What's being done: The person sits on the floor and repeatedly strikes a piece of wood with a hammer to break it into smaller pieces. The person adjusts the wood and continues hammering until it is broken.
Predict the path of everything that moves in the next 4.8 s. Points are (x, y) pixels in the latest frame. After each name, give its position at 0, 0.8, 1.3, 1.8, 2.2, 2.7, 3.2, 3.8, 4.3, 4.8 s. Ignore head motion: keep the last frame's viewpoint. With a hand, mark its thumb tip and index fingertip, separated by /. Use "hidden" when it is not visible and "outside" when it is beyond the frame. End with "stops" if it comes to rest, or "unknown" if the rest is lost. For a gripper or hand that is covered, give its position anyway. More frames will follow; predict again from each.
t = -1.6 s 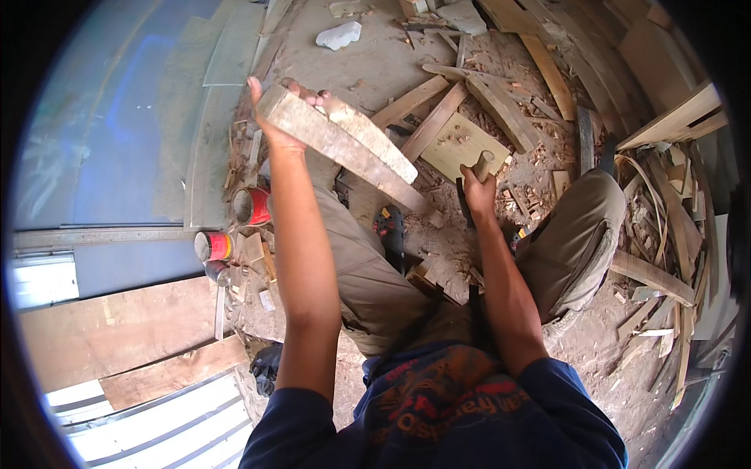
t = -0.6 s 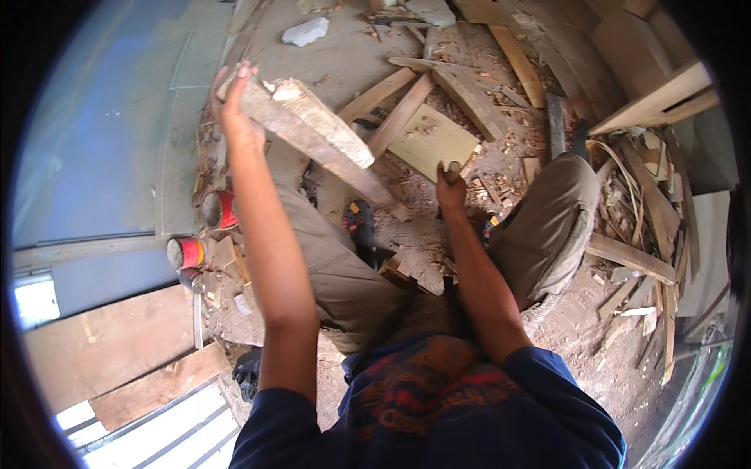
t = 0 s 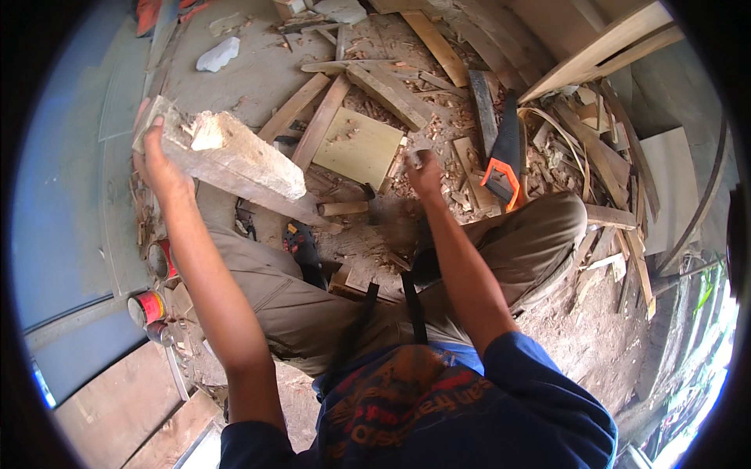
wooden beam with attached block: (241, 174) (235, 166) (233, 177) (227, 176) (240, 171) (244, 160) (245, 160) (248, 159) (264, 159) (276, 157)
machete with wooden handle: hidden hidden hidden (495, 135) (422, 124) (358, 97) (386, 92) (386, 37) hidden hidden
left hand: (160, 118)/(156, 99) (135, 123)/(146, 118) (142, 114)/(154, 114) (127, 127)/(145, 118) (151, 112)/(170, 96) (175, 84)/(189, 68) (166, 74)/(206, 58) (180, 68)/(224, 52) (213, 57)/(256, 51) (227, 52)/(270, 47)
right hand: (404, 156)/(418, 152) (503, 186)/(516, 188) (500, 185)/(507, 188) (466, 157)/(466, 162) (422, 170)/(401, 154) (408, 210)/(420, 159) (570, 188)/(554, 103) unknown

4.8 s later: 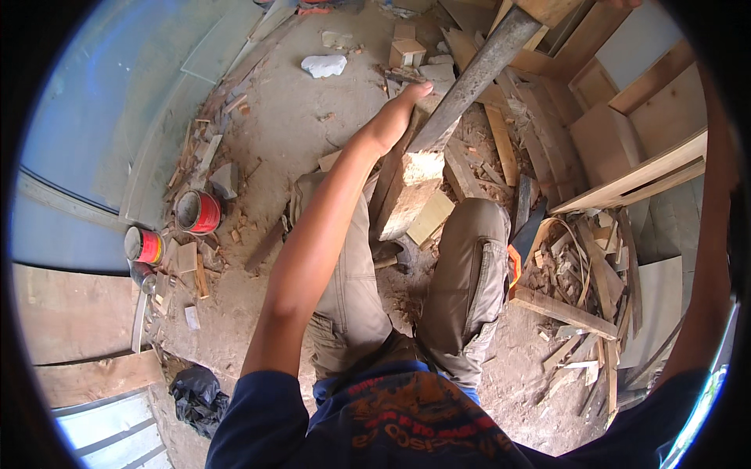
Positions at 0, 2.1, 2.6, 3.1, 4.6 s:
wooden beam with attached block: (406, 176) (393, 183) (377, 164) (334, 153) (313, 157)
machete with wooden handle: hidden hidden (473, 76) hidden (388, 245)
left hand: (422, 81)/(440, 96) (392, 90)/(416, 100) (373, 65)/(395, 78) (286, 59)/(315, 65) (252, 63)/(254, 88)

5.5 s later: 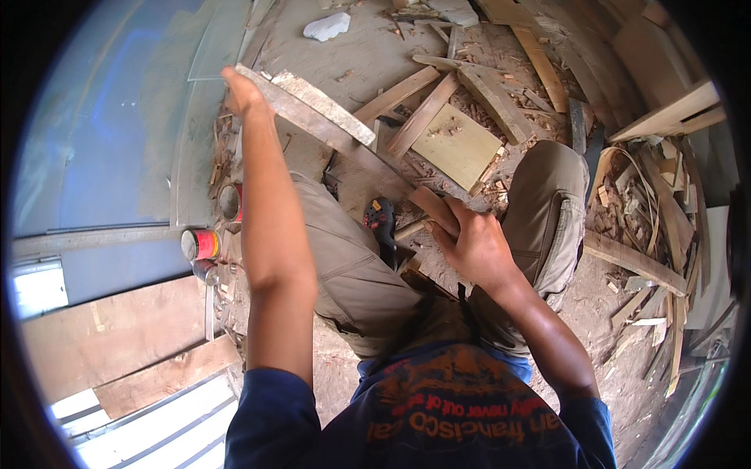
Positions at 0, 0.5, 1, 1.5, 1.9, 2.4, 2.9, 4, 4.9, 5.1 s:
wooden beam with attached block: (326, 129) (336, 125) (341, 119) (352, 113) (343, 152) (340, 161) (305, 184) (260, 139) stops
claw hammer with wooden handle: (411, 229) (411, 229) (411, 229) (411, 229) (411, 229) (411, 229) (411, 229) (437, 196) (410, 216) (410, 206)
machete with wooden handle: (405, 182) (413, 197) (414, 195) (424, 200) (445, 177) (443, 156) (476, 157) (483, 159) stops
left hand: (230, 68)/(245, 77) (239, 55)/(261, 53) (246, 47)/(261, 51) (366, 137)/(364, 140) (380, 164)/(354, 176) (387, 185)/(372, 188) (308, 205)/(308, 200) (211, 136)/(203, 137) (264, 116)/(220, 116) (247, 105)/(218, 117)
right hand: (437, 232)/(449, 209) (458, 260)/(462, 233) (463, 253)/(466, 219) (463, 248)/(469, 226) (482, 236)/(490, 220) (487, 191)/(481, 203) (460, 201)/(468, 185) (445, 205)/(445, 211) (422, 200)/(423, 207) (428, 188)/(424, 195)

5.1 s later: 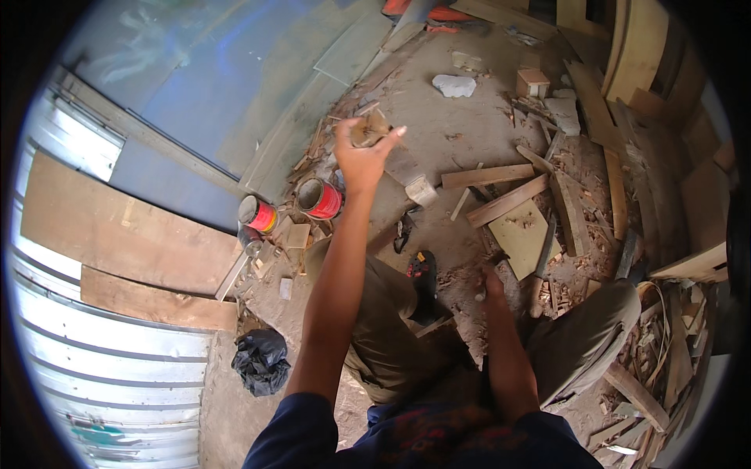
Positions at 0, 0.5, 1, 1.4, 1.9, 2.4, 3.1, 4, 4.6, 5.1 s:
wooden beam with attached block: (397, 158) (394, 181) (397, 181) (399, 187) (400, 181) (395, 179) (498, 223) (590, 201) (591, 219) (597, 214)
claw hammer with wooden handle: (488, 267) (501, 200) (517, 210) (462, 246) (450, 246) (490, 261) (560, 301) (650, 233) (618, 247) (612, 246)
left hand: (398, 126)/(366, 120) (357, 134)/(337, 133) (341, 132)/(331, 132) (337, 126)/(325, 125) (349, 118)/(341, 118) (277, 131)/(278, 127) (383, 209)/(401, 214) (560, 230)/(549, 212) (564, 233)/(553, 220) (573, 229)/(560, 217)
right hand: (485, 264)/(480, 268) (514, 208)/(493, 212) (512, 224)/(492, 242) (452, 253)/(439, 277) (440, 258)/(431, 276) (472, 247)/(460, 263) (547, 243)/(534, 250) (628, 254)/(626, 273) (598, 284)/(600, 289) (586, 279)/(587, 287)

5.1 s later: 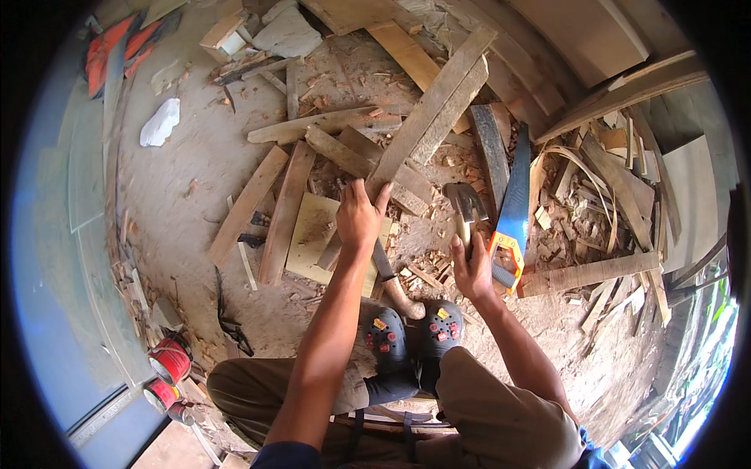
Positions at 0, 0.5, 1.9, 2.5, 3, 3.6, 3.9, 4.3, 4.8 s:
wooden beam with attached block: (411, 135) (415, 139) (421, 154) (431, 152) (427, 154) (417, 164) (409, 164) (339, 150) (309, 150)
claw hammer with wooden handle: (465, 225) (471, 217) (518, 244) (482, 251) (476, 242) (466, 254) (444, 255) (448, 264) (448, 264)
machete with wooden handle: (386, 272) (386, 272) (386, 272) (386, 272) (386, 272) (386, 272) (386, 272) (379, 258) (438, 220)
left hand: (389, 187)/(361, 185) (381, 188)/(362, 190) (386, 198)/(359, 205) (385, 193)/(362, 201) (382, 192)/(359, 202) (395, 207)/(360, 192) (385, 215)/(353, 208) (319, 253)/(299, 249) (300, 262)/(284, 257)
right hand: (455, 240)/(463, 241) (463, 233)/(468, 230) (476, 244)/(471, 237) (456, 242)/(464, 242) (458, 239)/(462, 235) (458, 266)/(468, 258) (443, 277)/(458, 265) (382, 306)/(399, 276) (437, 285)/(450, 263)

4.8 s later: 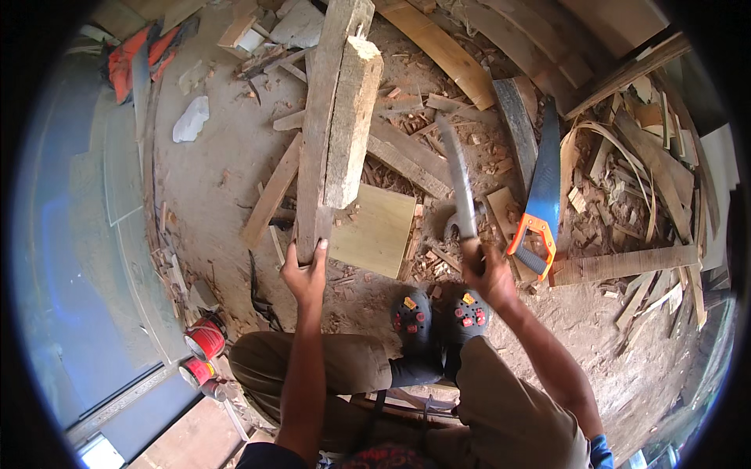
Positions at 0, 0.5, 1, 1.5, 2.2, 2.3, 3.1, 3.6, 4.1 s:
wooden beam with attached block: (329, 135) (325, 140) (360, 129) (369, 98) (401, 109) (402, 110) (417, 109) (413, 110) (417, 118)
claw hammer with wooden handle: (455, 229) (455, 229) (455, 229) (455, 229) (455, 229) (455, 229) (455, 229) (455, 229) (500, 215)
machete with wooden handle: (462, 199) (476, 170) stops
square plywood board: (370, 230) (370, 230) (365, 261) stops
left hand: (323, 243)/(308, 238) (320, 236)/(309, 235) (336, 218)/(317, 217) (353, 182)/(331, 179) (377, 145)/(348, 133) (383, 140)/(351, 127) (375, 149)/(349, 133) (371, 148)/(349, 134) (375, 136)/(353, 127)
right hand: (463, 268)/(477, 245) (389, 239)/(403, 191) (399, 280)/(406, 262) (415, 267)/(420, 260) (446, 229)/(449, 218) (456, 226)/(460, 216) (495, 200)/(501, 190) (475, 251)/(499, 224) (468, 246)/(487, 217)

